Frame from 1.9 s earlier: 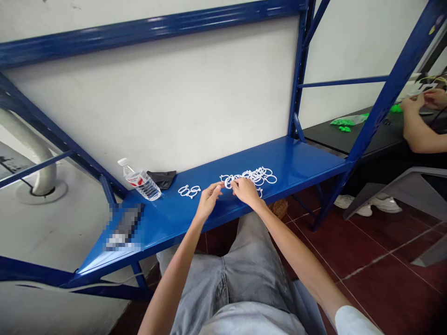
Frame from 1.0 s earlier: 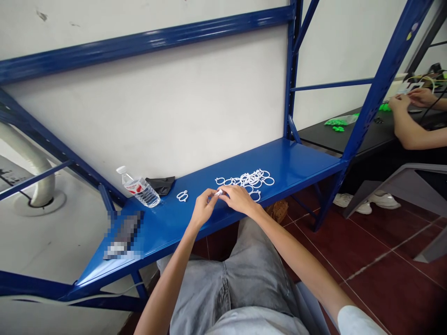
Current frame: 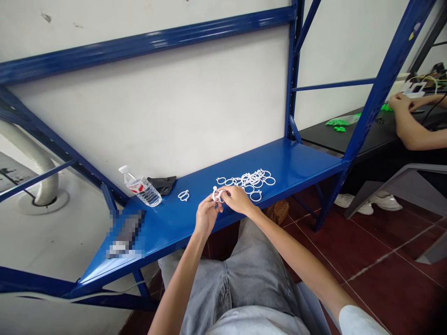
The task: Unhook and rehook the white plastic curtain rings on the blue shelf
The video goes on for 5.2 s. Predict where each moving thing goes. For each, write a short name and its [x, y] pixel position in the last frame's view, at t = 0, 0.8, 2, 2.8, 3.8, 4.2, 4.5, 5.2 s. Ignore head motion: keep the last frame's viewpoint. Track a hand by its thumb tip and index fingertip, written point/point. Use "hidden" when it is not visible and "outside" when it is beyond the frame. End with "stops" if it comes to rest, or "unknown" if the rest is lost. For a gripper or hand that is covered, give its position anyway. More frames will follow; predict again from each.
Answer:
white plastic curtain ring: [218, 195] [222, 195] [218, 201] [232, 192] hidden hidden hidden hidden
white plastic curtain ring: [184, 195] [184, 195] [184, 195] [184, 195] [193, 203] [191, 204] [210, 204] [213, 198]
left hand: [217, 200]/[218, 201] [227, 201]/[228, 205] [219, 201]/[219, 216] [209, 191]/[210, 190] [186, 203]/[192, 203] [189, 207]/[191, 209] [209, 206]/[210, 208] [212, 201]/[215, 209]
right hand: [222, 192]/[217, 197] [228, 192]/[223, 193] [219, 200]/[224, 206] [231, 193]/[236, 199] [226, 191]/[224, 190] [224, 192]/[222, 192] [217, 205]/[208, 195] [214, 194]/[216, 205]

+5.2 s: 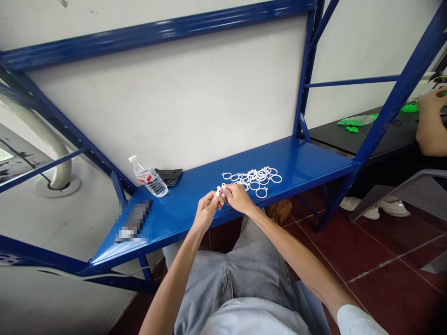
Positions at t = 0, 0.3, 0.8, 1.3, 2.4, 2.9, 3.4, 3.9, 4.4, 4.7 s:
pile of white plastic curtain rings: [256, 178] [256, 178] [247, 178] [207, 186] [185, 192] [178, 194] stops
white plastic curtain ring: [221, 192] [246, 176] hidden hidden hidden hidden hidden hidden hidden hidden
left hand: [219, 195]/[221, 203] [226, 187]/[227, 182] [270, 187]/[261, 170] [219, 191]/[213, 180] [196, 198]/[191, 186] [198, 194]/[204, 189] [201, 195]/[204, 193] [201, 195]/[203, 195] [198, 195]/[202, 198] [196, 195]/[201, 198]
right hand: [220, 188]/[222, 199] [243, 173]/[242, 179] [266, 174]/[261, 167] [218, 183]/[216, 175] [205, 187]/[205, 180] [210, 193]/[209, 193] [206, 198]/[204, 192] [206, 194]/[205, 195] [209, 186]/[209, 190] [208, 186]/[208, 188]

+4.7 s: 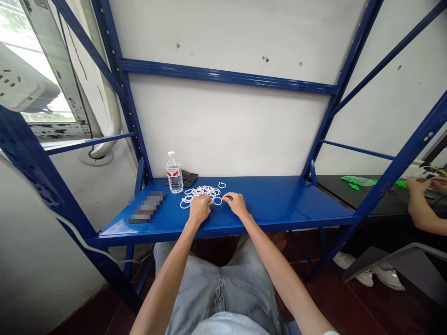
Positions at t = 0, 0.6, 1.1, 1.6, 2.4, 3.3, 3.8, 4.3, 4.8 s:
left hand: [210, 201]/[212, 205] [210, 200]/[210, 196] [211, 200]/[213, 201] [208, 201]/[210, 201] [208, 197]/[206, 191] [218, 204]/[219, 198] [217, 205]/[218, 198] [218, 204]/[217, 205] [218, 204]/[218, 200]

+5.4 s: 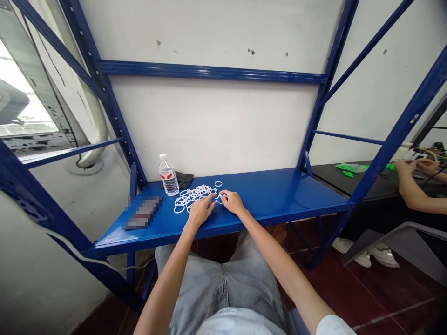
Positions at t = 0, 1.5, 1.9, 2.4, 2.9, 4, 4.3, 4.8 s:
right hand: [223, 196]/[218, 193] [219, 197]/[216, 193] [214, 203]/[213, 192] [214, 204]/[214, 195] [215, 199]/[217, 191] [215, 199]/[213, 200] [216, 197]/[215, 197] [215, 200]/[213, 201]

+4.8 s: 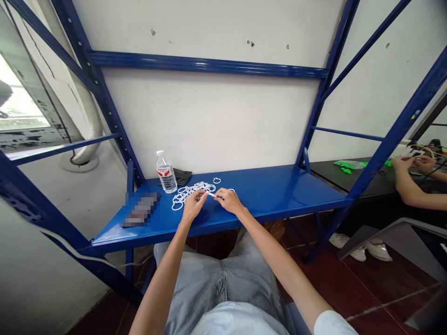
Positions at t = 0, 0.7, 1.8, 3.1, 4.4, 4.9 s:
white plastic curtain ring: [211, 195] [214, 195] [222, 195] hidden hidden hidden
left hand: [207, 193]/[207, 194] [208, 195]/[208, 196] [206, 196]/[211, 189] [212, 194]/[214, 189] [211, 197]/[213, 197] [212, 194]/[216, 194]
right hand: [214, 197]/[212, 198] [213, 200]/[210, 189] [225, 184]/[228, 176] [216, 194]/[214, 186] [225, 186]/[223, 180] [218, 191]/[216, 188]

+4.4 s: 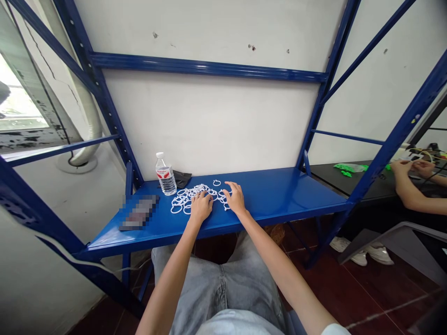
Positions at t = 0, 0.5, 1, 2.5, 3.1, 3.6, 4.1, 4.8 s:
left hand: [211, 200]/[212, 200] [212, 197]/[216, 197] [213, 197]/[216, 191] [211, 200]/[212, 197] [213, 197]/[216, 197] [216, 197]/[214, 192] [212, 194]/[212, 191] [214, 197]/[215, 194]
right hand: [225, 189]/[223, 183] [218, 194]/[216, 190] [220, 193]/[214, 193] [220, 192]/[222, 181] [214, 200]/[212, 189] [216, 200]/[212, 190] [218, 194]/[216, 196] [216, 197]/[215, 197]

